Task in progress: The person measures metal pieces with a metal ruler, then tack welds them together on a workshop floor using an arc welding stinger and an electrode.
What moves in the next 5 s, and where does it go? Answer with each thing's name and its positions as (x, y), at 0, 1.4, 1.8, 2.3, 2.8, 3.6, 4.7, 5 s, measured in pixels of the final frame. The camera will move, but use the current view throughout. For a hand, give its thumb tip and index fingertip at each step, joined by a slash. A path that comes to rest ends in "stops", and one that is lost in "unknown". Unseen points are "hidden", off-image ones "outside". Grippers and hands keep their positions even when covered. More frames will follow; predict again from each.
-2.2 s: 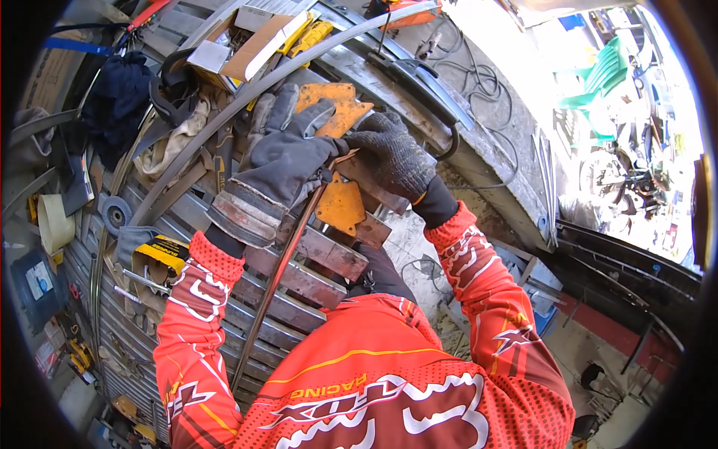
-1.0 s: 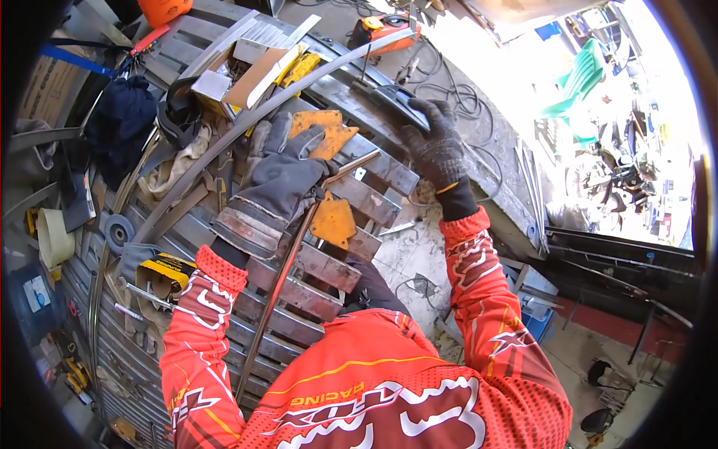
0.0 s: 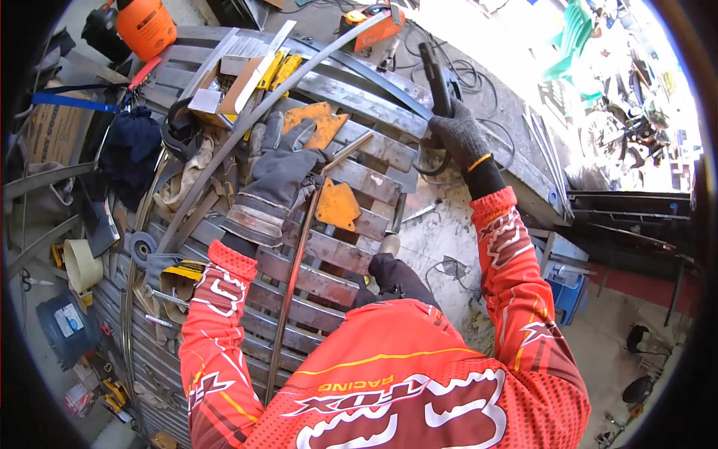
black electrode holder with electrode: (438, 85) (356, 111) (354, 112) (353, 113) (350, 115) (349, 119) (350, 113) (351, 112)
right hand: (429, 122)/(432, 106) (361, 145)/(376, 129) (369, 146)/(374, 131) stops

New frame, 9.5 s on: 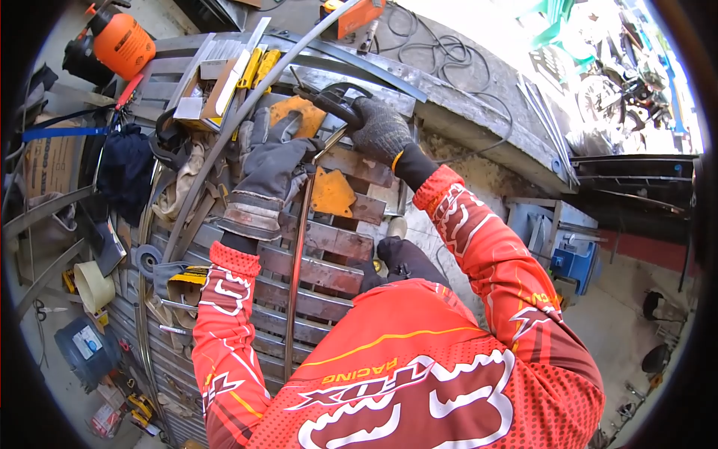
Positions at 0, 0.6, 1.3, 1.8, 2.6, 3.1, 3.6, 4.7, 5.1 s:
black electrode holder with electrode: (331, 106) (332, 108) (432, 157) (420, 187) (377, 181) (374, 181) (373, 181) (371, 181) (366, 184)
right hand: (351, 128)/(354, 114) (350, 131)/(355, 116) (445, 182)/(423, 169) (433, 210)/(403, 197) (384, 213)/(386, 186) (381, 213)/(381, 185) stops

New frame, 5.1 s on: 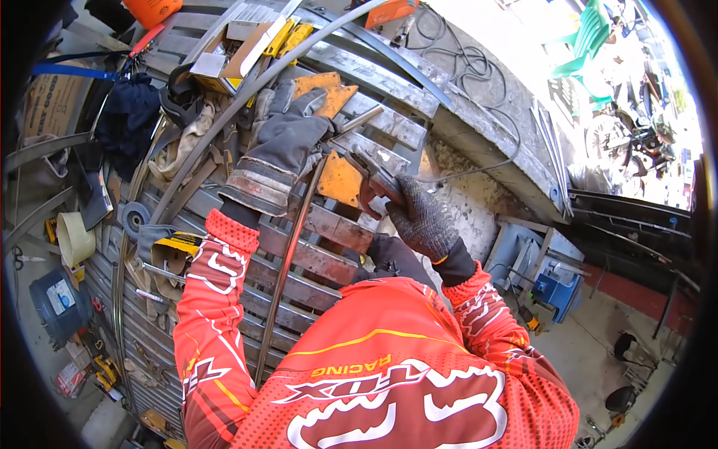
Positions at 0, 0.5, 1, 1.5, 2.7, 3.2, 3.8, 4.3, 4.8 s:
black electrode holder with electrode: (379, 176) (375, 175) (377, 168) (375, 166) (444, 130) (471, 163) (514, 176) (507, 153) (399, 69)
left hand: (323, 141)/(335, 125) (322, 136)/(336, 120) (324, 139)/(335, 124) (331, 132)/(341, 118) (326, 146)/(330, 133) (314, 122)/(327, 107) (472, 242)/(475, 222) (480, 240)/(476, 221) (305, 186)/(298, 166)
right hand: (392, 208)/(393, 182) (391, 208)/(392, 183) (388, 208)/(391, 176) (387, 206)/(391, 169) (423, 171)/(427, 157) (452, 195)/(454, 181) (500, 217)/(486, 198) (484, 189)/(480, 174) (384, 108)/(387, 98)

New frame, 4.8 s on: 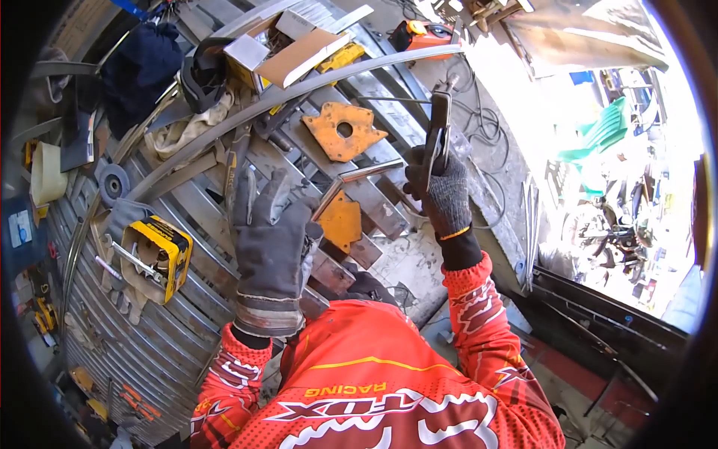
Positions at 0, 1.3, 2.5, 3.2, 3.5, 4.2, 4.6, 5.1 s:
black electrode holder with electrode: (436, 135) (428, 138) (418, 135) stops
left hand: (308, 223)/(309, 203) (308, 220)/(311, 200) (325, 187)/(336, 163) (342, 165)/(361, 146) (331, 165)/(352, 151) (337, 173)/(354, 155) (332, 187)/(350, 170) (333, 177)/(356, 159)
right hand: (408, 168)/(413, 157) (399, 163)/(403, 167) (397, 156)/(405, 165) (396, 154)/(403, 159) (395, 155)/(404, 160) (395, 153)/(402, 161) (394, 156)/(403, 159) (394, 159)/(403, 161)

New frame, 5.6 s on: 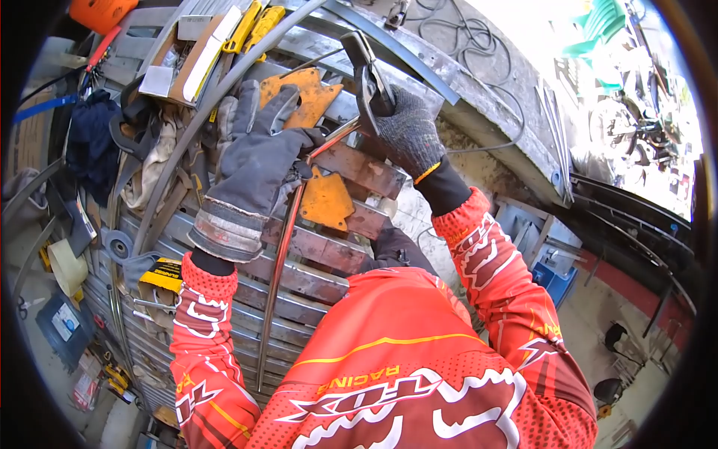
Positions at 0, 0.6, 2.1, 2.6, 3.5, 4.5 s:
left hand: (292, 155)/(310, 133) (303, 160)/(324, 129) (307, 157)/(330, 130) (308, 162)/(330, 133) (306, 152)/(334, 124) (311, 157)/(334, 132)

